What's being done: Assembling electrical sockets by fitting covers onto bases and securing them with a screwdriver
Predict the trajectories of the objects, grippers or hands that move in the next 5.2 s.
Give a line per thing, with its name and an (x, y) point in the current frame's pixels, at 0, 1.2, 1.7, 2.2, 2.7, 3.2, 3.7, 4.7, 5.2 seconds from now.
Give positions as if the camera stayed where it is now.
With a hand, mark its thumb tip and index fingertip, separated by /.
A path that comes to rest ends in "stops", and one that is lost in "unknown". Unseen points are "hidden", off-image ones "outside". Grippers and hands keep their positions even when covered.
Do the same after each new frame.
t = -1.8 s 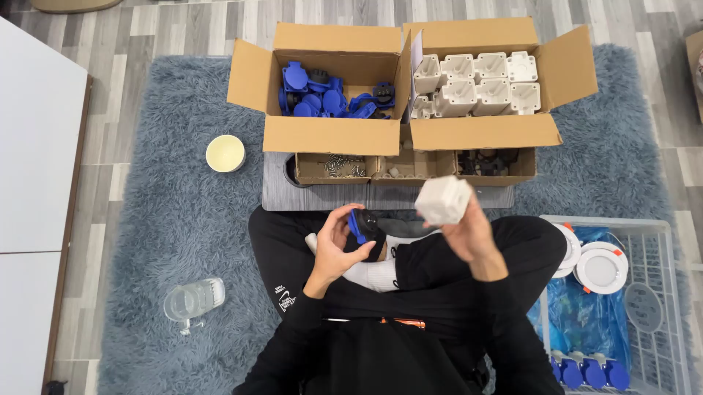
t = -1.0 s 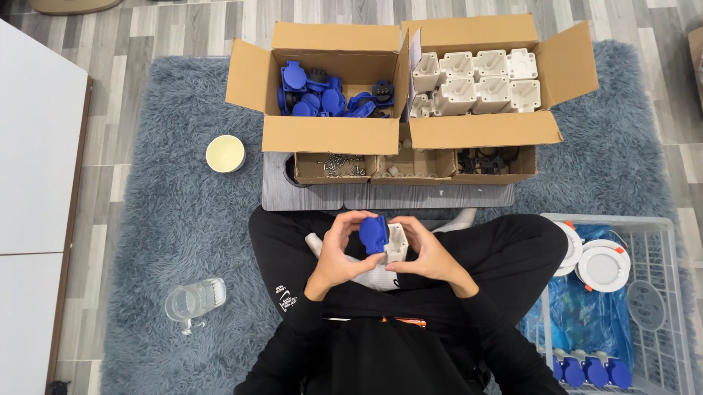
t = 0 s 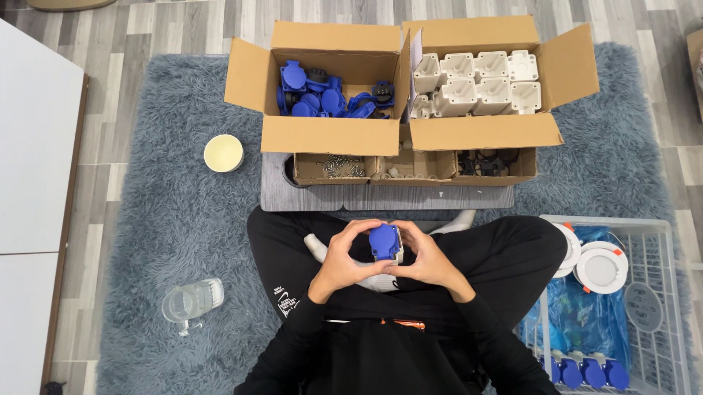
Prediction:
blue socket cover: (383, 241) (385, 244) (385, 245) (381, 244) (375, 249) (371, 256) (368, 255) (361, 247) (359, 245)
white socket base: (395, 248) (390, 247) (391, 248) (392, 245) (386, 246) (374, 239) (378, 241) (374, 236) (371, 235)
left hand: (391, 262)/(380, 225) (391, 264)/(383, 227) (391, 262)/(385, 228) (383, 255)/(380, 224) (388, 255)/(380, 222) (388, 262)/(375, 226) (377, 251)/(374, 227) (366, 237)/(365, 220) (363, 235)/(363, 219)
right hand: (383, 275)/(388, 226) (385, 268)/(390, 227) (385, 266)/(390, 225) (382, 261)/(385, 225) (380, 261)/(380, 230) (401, 237)/(403, 199) (392, 163)/(400, 165) (394, 166)/(401, 173) (414, 178)/(412, 164)

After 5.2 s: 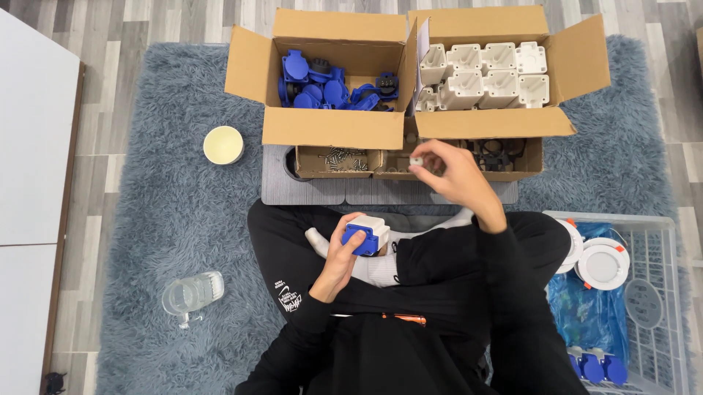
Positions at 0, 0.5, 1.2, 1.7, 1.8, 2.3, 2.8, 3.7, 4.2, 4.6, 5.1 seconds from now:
blue socket cover: (360, 239) (359, 238) (369, 245) (386, 250) (390, 251) (366, 224) (387, 203) (389, 192) stops
white socket base: (372, 229) (370, 227) (371, 227) (382, 231) (385, 232) (379, 212) (385, 207) (388, 196) stops
small translucent grommet: (416, 162) (392, 234) (390, 236) hidden hidden hidden hidden hidden hidden hidden hidden
orange-handled screwdriver: (384, 316) (384, 316) (384, 316) (384, 316) (384, 316) (384, 316) (384, 316) (383, 310) (433, 210) (404, 165) (390, 164)
left hand: (364, 229)/(364, 213) (364, 228)/(362, 212) (384, 241)/(366, 215) (404, 257)/(377, 218) (406, 258)/(379, 219) (369, 216)/(363, 187) (393, 217)/(385, 187) (394, 212)/(373, 178) (391, 215)/(367, 179) (390, 218)/(366, 181) (357, 190)/(340, 167)
right hand: (416, 172)/(415, 158) (393, 240)/(390, 229) (389, 241)/(390, 238) (399, 228)/(394, 232) (402, 225)/(396, 232) (372, 297)/(368, 296) (379, 372)/(358, 374) (411, 317)/(394, 309) (467, 218)/(479, 201) (421, 170)/(437, 158) (400, 169)/(412, 156)

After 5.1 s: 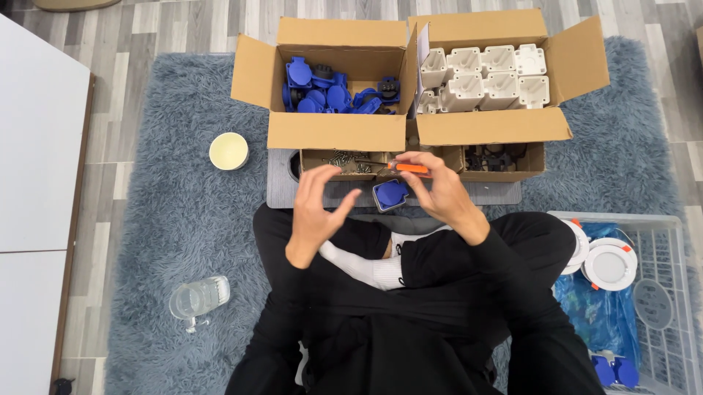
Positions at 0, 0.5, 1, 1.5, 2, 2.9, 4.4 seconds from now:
orange-handled screwdriver: (391, 166) (426, 160) (430, 160) (439, 170) (469, 169) (442, 179) (426, 179)
small metal screw: hidden (348, 161) (347, 163) (360, 181) (407, 194) stops
left hand: (359, 192)/(341, 169) (350, 165)/(344, 150) (347, 166)/(350, 159) (356, 183)/(363, 177) (400, 213)/(392, 183) stops
right hand: (401, 171)/(413, 158) (461, 156)/(475, 145) (471, 157)/(484, 147) (468, 170)/(491, 142) (491, 163)/(527, 119) (449, 178)/(464, 140) (425, 184)/(415, 150)

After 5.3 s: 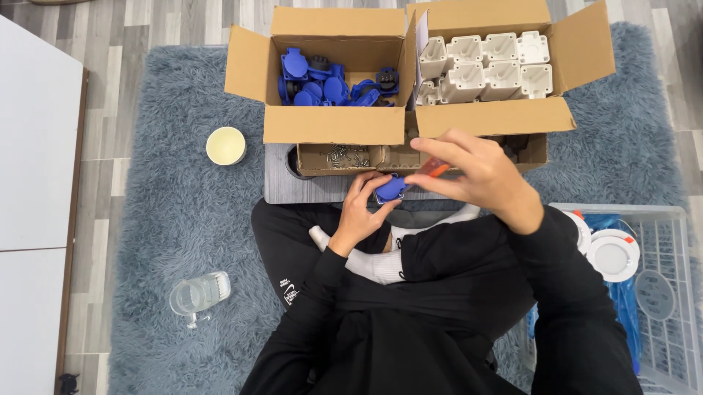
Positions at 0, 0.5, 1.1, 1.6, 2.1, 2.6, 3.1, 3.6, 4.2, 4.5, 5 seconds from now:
orange-handled screwdriver: (428, 171) (425, 175) (426, 176) (426, 174) (423, 170) (420, 175) (425, 170) (415, 173) (425, 169) (428, 151) (392, 152)
right hand: (413, 174)/(412, 142) (433, 182)/(415, 145) (436, 181)/(405, 140) (409, 176)/(402, 139) (413, 171)/(406, 145) (435, 179)/(405, 146) (407, 163)/(410, 138) (419, 178)/(402, 150) (417, 169)/(415, 134) (442, 155)/(473, 114) (395, 159)/(406, 139)

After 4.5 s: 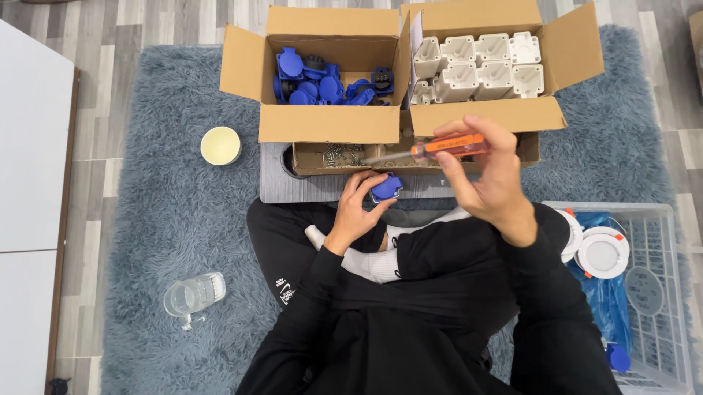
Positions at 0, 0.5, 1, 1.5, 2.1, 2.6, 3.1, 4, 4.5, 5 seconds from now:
orange-handled screwdriver: (424, 149) (388, 150) (415, 148) (427, 150) (430, 157) (435, 166) (459, 166) (442, 147) (413, 153) (417, 151)
small metal screw: hidden hidden (343, 153) (344, 156) (346, 162) (353, 176) (384, 198) (399, 176) stops
left hand: (396, 200)/(388, 176) (392, 201)/(389, 178) (352, 163)/(341, 146) (344, 158)/(346, 151) (345, 163)/(346, 158) (358, 178)/(356, 175) (399, 208)/(392, 178) stops
right hand: (438, 153)/(468, 112) (391, 157)/(402, 138) (438, 151)/(460, 130) (460, 147)/(485, 130) (466, 155)/(493, 138) (464, 166)/(491, 148) (489, 160)/(524, 115) (454, 143)/(475, 100) (420, 157)/(409, 121) (401, 153)/(407, 113)

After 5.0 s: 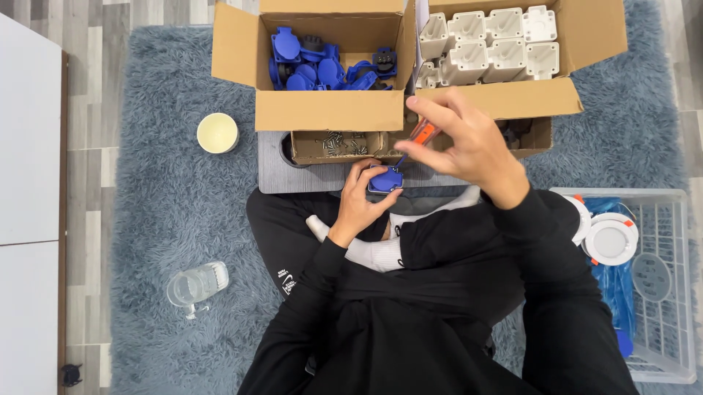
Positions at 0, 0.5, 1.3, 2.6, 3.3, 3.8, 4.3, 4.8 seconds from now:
orange-handled screwdriver: (417, 139) (416, 134) (411, 139) (405, 149) (404, 147) (404, 149) (409, 143) (406, 149)
right hand: (401, 141)/(407, 98) (403, 140)/(404, 100) (394, 138)/(397, 104) (408, 154)/(386, 126) (407, 149)/(382, 117) (384, 152)/(380, 120) (394, 146)/(392, 110) (407, 156)/(386, 122)

